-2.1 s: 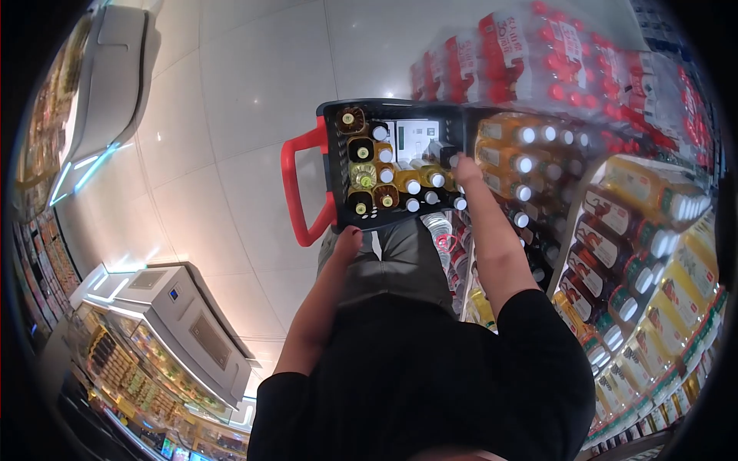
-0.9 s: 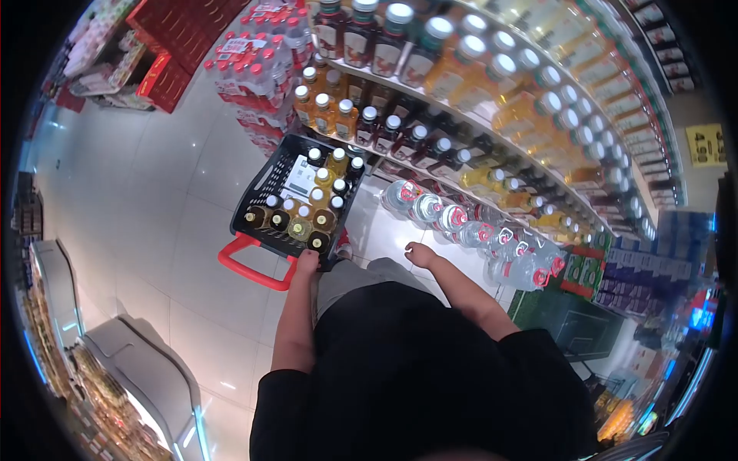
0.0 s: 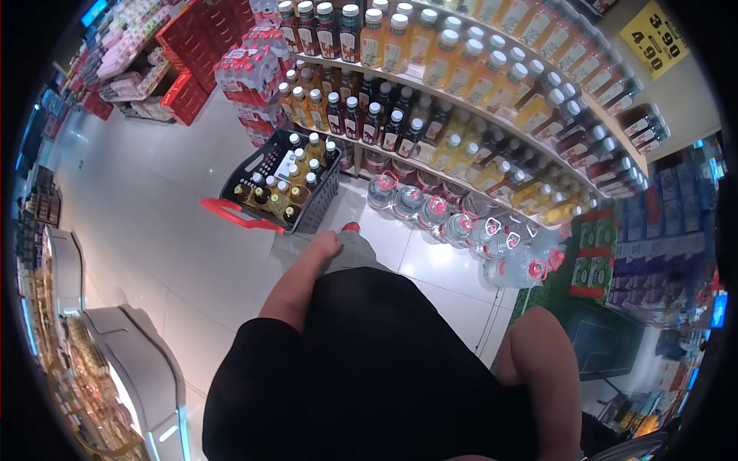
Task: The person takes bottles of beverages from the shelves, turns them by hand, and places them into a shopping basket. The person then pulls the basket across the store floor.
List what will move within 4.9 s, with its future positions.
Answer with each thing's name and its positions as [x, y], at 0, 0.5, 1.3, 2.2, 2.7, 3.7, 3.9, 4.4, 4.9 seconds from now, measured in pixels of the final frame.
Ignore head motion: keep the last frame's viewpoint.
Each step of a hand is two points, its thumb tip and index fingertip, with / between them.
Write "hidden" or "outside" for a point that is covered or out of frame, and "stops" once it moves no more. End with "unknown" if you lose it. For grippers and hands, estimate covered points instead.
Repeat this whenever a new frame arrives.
reddish-brown tea bottle with white label: [372, 123] [372, 123] [372, 123] [372, 120] [381, 131] [425, 225] [424, 230] [428, 234] [426, 238]
left hand: [339, 244]/[335, 242] [336, 242]/[331, 240] [353, 165]/[351, 157] [377, 116]/[379, 106] [386, 119]/[392, 109] [439, 191]/[462, 169] [435, 200]/[458, 174] [445, 206]/[468, 180] [445, 208]/[461, 183]
right hand: outside outside [435, 255]/[434, 256] [423, 265]/[421, 270] [434, 234]/[438, 235] [422, 245]/[446, 209] [420, 251]/[443, 216] [424, 257]/[448, 222] [422, 261]/[449, 227]

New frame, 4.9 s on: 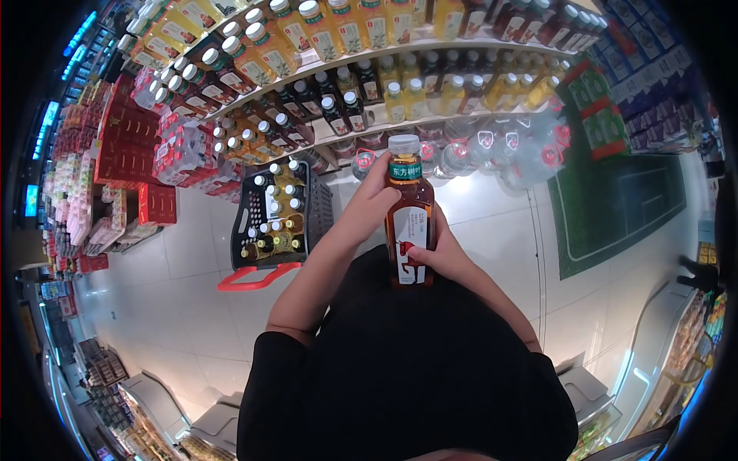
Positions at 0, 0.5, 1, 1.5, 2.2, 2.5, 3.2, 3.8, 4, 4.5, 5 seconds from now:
reddish-brown tea bottle with white label: [409, 214] [401, 216] [395, 222] [376, 221] [255, 185] [234, 187] [244, 200] [260, 196] stops
left hand: [395, 192]/[400, 150] [387, 195]/[388, 156] [384, 197]/[377, 163] [359, 190]/[346, 165] [227, 178]/[217, 169] [208, 184]/[200, 181] [241, 197]/[236, 193] [257, 196]/[255, 190] [260, 199]/[251, 193] [285, 217]/[287, 220] [340, 254]/[337, 254]
right hand: [407, 251]/[420, 195] [401, 255]/[413, 198] [391, 256]/[404, 204] [371, 247]/[382, 204] [257, 203]/[254, 172] [241, 195]/[227, 177] [243, 196]/[242, 190] [281, 188]/[287, 184] [317, 182]/[323, 177] [352, 176]/[357, 171] [483, 262]/[487, 263]

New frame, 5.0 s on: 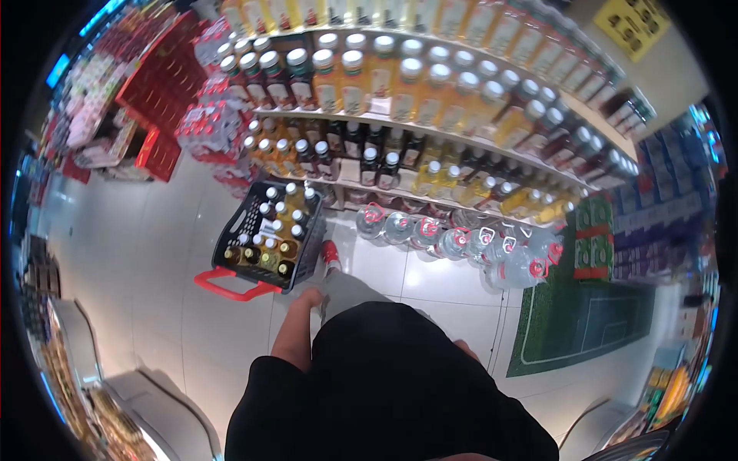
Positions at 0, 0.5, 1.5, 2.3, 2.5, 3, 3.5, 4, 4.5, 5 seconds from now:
dark tea bottle with camel label: [302, 81] [302, 81] [302, 81] [302, 81] [302, 81] [302, 81] [308, 85] [289, 82] [314, 109] [332, 120]
left hand: [325, 298]/[320, 296] [344, 288]/[340, 288] outside [344, 238]/[335, 229] [335, 227]/[331, 221] [305, 131]/[308, 123] [293, 134]/[298, 129] [263, 118]/[288, 119] [246, 116]/[293, 110] [261, 124]/[318, 117]
right hand: [448, 347]/[451, 348] [437, 336]/[438, 334] [435, 330]/[436, 327] [426, 312]/[428, 309] [411, 265]/[414, 259] [300, 69]/[291, 58] [287, 66]/[282, 51] [255, 56]/[252, 37] [255, 45]/[274, 28] [287, 71]/[316, 45]

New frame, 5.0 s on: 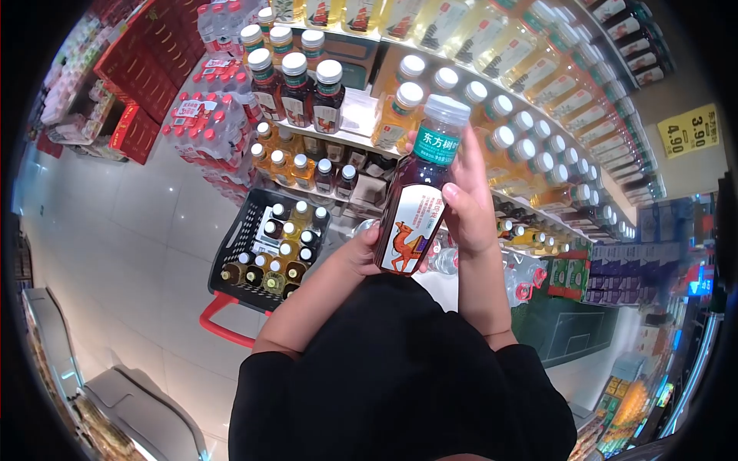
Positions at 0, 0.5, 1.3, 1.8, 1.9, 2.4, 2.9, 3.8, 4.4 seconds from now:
dark tea bottle with camel label: [419, 194] [485, 280] [503, 363] [477, 369] [472, 368] [445, 352] [362, 309] [260, 254] [259, 240]
left hand: [366, 228]/[434, 221] [457, 317]/[493, 309] [477, 391]/[499, 385] [453, 393]/[482, 388] [445, 390]/[477, 384] [408, 368]/[434, 358] [323, 307]/[341, 308] [249, 264]/[254, 257] [267, 273]/[274, 267]
right hand: [450, 186]/[460, 118] [526, 304]/[538, 239] [544, 385]/[546, 353] [518, 391]/[519, 358] [514, 388]/[512, 357] [489, 374]/[476, 337] [354, 343]/[358, 314] [249, 263]/[240, 250] [258, 243]/[255, 243]

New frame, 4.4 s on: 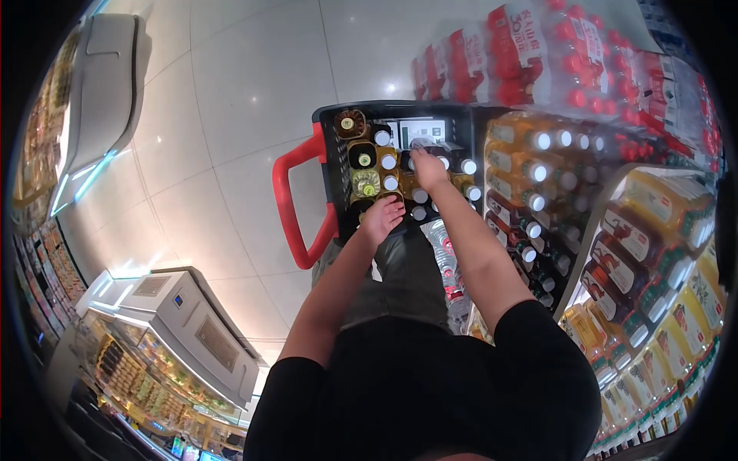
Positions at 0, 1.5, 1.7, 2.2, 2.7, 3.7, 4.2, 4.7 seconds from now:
black shopping basket with red handle: [398, 168] [402, 179] [409, 184] [404, 168] [402, 149] stops
left hand: [388, 198]/[396, 197] [343, 277]/[344, 255] [349, 303]/[347, 264] [310, 269]/[323, 244] [337, 274]/[337, 261] [349, 305]/[343, 298] [490, 370]/[491, 366] [532, 386]/[529, 384]
right hand: [418, 164]/[415, 157] [390, 328]/[389, 330] [395, 323]/[392, 326] [395, 329]/[395, 326] [381, 358]/[379, 357] [387, 366]/[389, 362] [500, 437]/[505, 438] [546, 434]/[558, 437]

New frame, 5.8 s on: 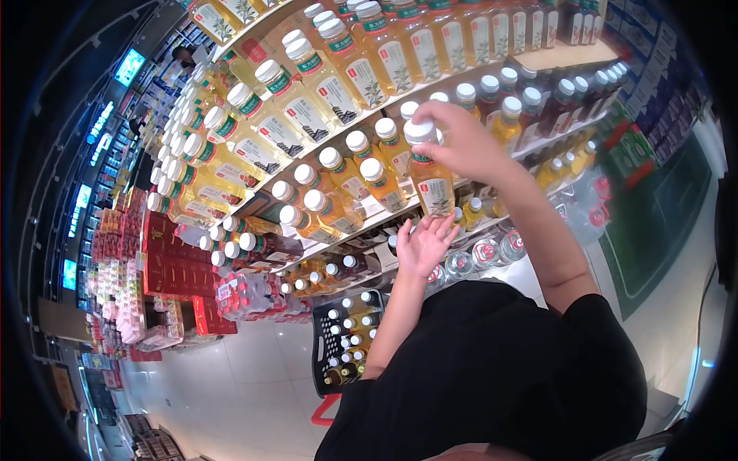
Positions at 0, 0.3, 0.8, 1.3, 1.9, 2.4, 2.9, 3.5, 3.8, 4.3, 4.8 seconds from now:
yellow tea bottle with leaf label: [430, 172] [467, 173] [497, 213] [514, 258] [526, 304] [523, 310] [520, 315] [523, 324] [559, 315] [542, 332] [464, 333]
left hand: [408, 222]/[432, 213] [441, 246]/[474, 245] [485, 293]/[519, 290] [524, 345]/[541, 335] [533, 390]/[547, 378] [532, 400]/[546, 382] [533, 402]/[546, 380] [530, 414]/[541, 402] [532, 414]/[542, 411] [515, 402]/[532, 390] [421, 386]/[431, 370]
right hand: [422, 149]/[418, 121] [465, 109]/[460, 90] [566, 180]/[557, 143] [626, 307]/[632, 238] [639, 380]/[669, 329] [630, 389]/[661, 343] [629, 397]/[658, 358] [623, 406]/[665, 378] [605, 433]/[654, 385] [541, 451]/[543, 442] [442, 415]/[422, 410]

